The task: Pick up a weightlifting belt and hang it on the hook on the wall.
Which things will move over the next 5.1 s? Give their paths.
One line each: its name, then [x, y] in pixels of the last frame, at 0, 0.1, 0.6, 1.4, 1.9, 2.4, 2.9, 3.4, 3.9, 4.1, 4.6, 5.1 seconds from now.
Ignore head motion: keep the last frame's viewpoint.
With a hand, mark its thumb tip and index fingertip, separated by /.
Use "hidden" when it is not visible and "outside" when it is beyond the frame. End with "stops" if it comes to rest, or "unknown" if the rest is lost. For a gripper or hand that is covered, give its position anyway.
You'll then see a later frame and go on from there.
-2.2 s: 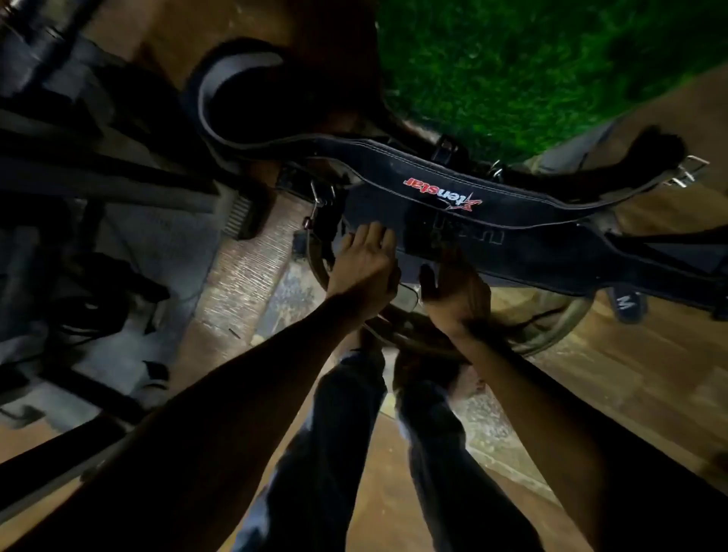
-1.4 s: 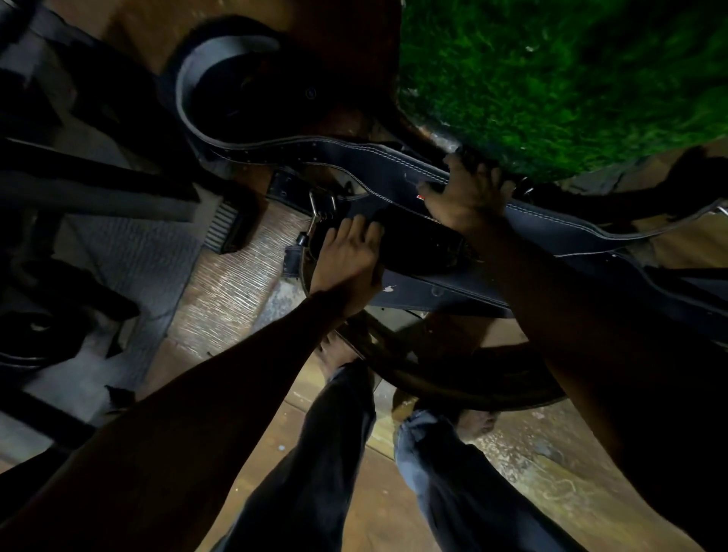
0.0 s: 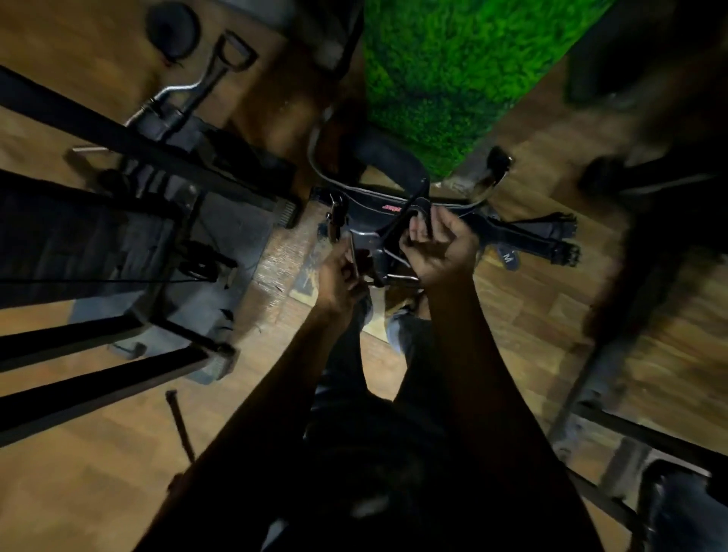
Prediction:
black USI weightlifting belt: [396, 188] [393, 183] [329, 153] [362, 80] outside outside outside outside [299, 27] [341, 24] [260, 58] [347, 121]
left hand: [356, 241]/[372, 253] [360, 236]/[372, 250] [301, 9]/[279, 66] unknown
right hand: [433, 214]/[423, 210] [430, 201]/[424, 196] [409, 167]/[418, 103] outside outside outside [401, 107]/[412, 67] outside [361, 65]/[325, 4] outside unknown

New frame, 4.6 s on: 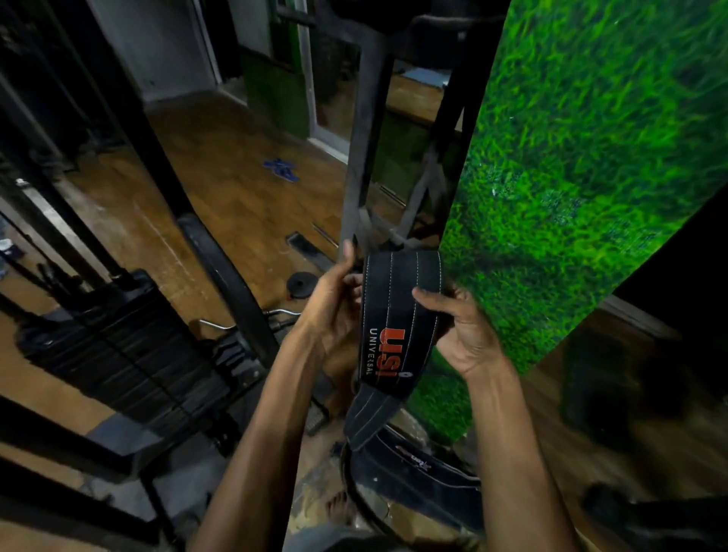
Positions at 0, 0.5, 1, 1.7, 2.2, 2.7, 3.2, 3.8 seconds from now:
black USI weightlifting belt: [392, 347] [405, 366] [404, 364] [425, 360] [418, 362] [397, 369] [398, 365] [438, 344]
left hand: [364, 243]/[387, 278] [397, 296]/[397, 283] [391, 242]/[403, 258] [429, 240]/[436, 256] [430, 233]/[423, 204] [421, 243]/[417, 210] [422, 235]/[426, 211] [474, 222]/[446, 203]
right hand: [411, 296]/[399, 279] [437, 283]/[418, 293] [415, 302]/[414, 288] [468, 241]/[469, 233] [461, 262]/[478, 233] [478, 252]/[470, 254] [451, 264]/[461, 243] [504, 235]/[519, 210]

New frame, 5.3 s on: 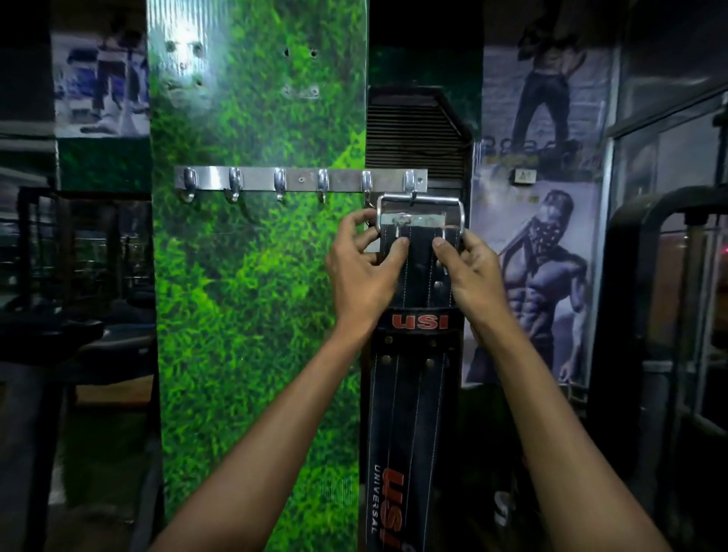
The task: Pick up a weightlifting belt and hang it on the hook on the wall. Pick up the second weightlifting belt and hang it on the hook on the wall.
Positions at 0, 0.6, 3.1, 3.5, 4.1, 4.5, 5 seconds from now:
black USI weightlifting belt: [402, 444] [406, 495] hidden [397, 518] stops
left hand: [402, 240]/[376, 216] [374, 356]/[399, 379] unknown
right hand: [431, 237]/[430, 231] [439, 353]/[423, 357] unknown

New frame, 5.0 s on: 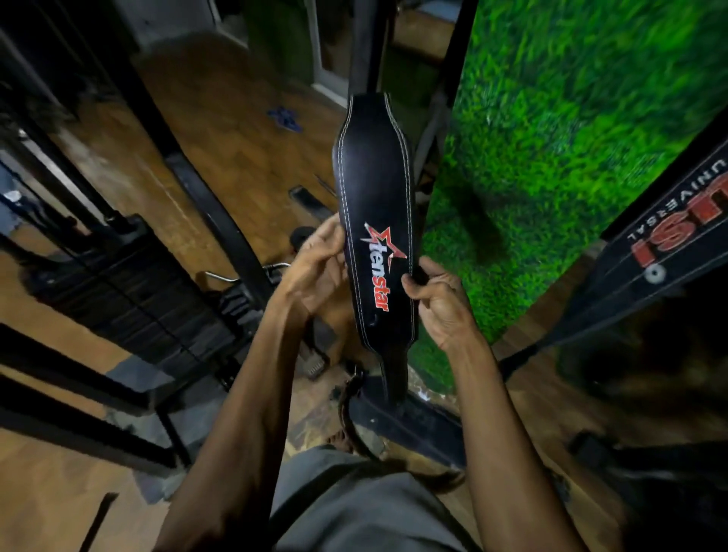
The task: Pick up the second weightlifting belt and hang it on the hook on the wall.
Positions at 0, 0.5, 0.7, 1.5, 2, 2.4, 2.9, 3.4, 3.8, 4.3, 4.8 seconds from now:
black Xtenstar weightlifting belt: [380, 262] [389, 294] [375, 303] [378, 290] [367, 282] [354, 297] [369, 292] [402, 283] [476, 255] [599, 165] [652, 168]
left hand: [357, 237]/[362, 220] [400, 260]/[402, 245] [391, 243]/[397, 234] [376, 138]/[373, 123] [396, 156]/[392, 137] [404, 154]/[400, 133] [402, 157]/[399, 141] outside/[436, 1] outside unknown
right hand: [393, 290]/[396, 267] [417, 181]/[403, 194] [402, 189]/[405, 166] [387, 163]/[386, 137] [469, 28]/[400, 92] [495, 10]/[401, 85] [431, 84]/[432, 90] [515, 5]/[522, 3] outside unknown

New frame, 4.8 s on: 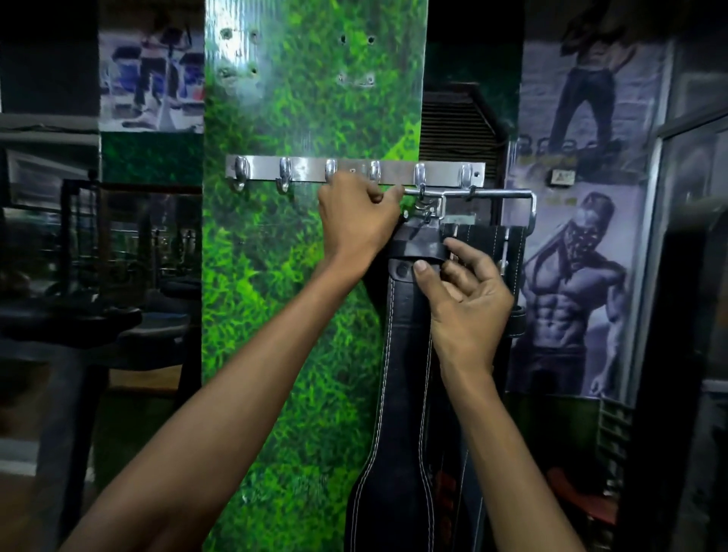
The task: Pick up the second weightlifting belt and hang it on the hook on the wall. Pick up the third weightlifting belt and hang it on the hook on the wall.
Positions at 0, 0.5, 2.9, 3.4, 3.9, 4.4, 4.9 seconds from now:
black Xtenstar weightlifting belt: [392, 506] outside hidden hidden outside stops
left hand: [398, 184]/[371, 221] [399, 291]/[398, 304] outside unknown
right hand: [420, 266]/[446, 245] [417, 341]/[437, 318] outside unknown

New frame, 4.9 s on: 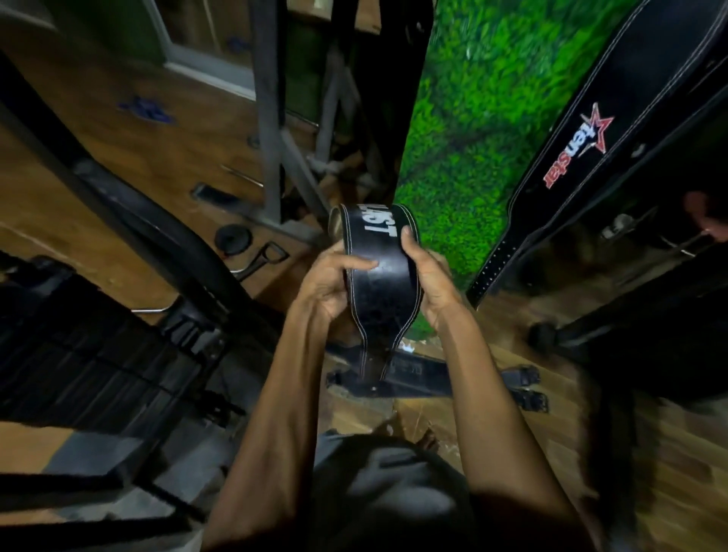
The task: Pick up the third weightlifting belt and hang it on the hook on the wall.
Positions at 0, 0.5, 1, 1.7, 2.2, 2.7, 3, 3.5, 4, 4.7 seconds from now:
black Iron Blast weightlifting belt: [378, 233] [415, 150] [425, 191] [422, 220] [423, 231] [411, 236] [407, 244] [407, 254] [414, 237] [423, 257]
left hand: [377, 273]/[385, 243] [392, 151]/[401, 165] [425, 182]/[425, 142] [417, 108]/[418, 76] [410, 54]/[412, 62] [418, 89]/[411, 113] [407, 99]/[397, 74] [424, 109]/[404, 75] [417, 129]/[418, 95] [423, 139]/[417, 90]
right hand: [399, 226]/[386, 249] [419, 171]/[407, 155] [458, 107]/[423, 126] [458, 80]/[434, 82] [432, 128]/[439, 88] [432, 97]/[434, 82] [423, 144]/[427, 111] [521, 22]/[461, 62] outside/[438, 59] [518, 31]/[507, 40]

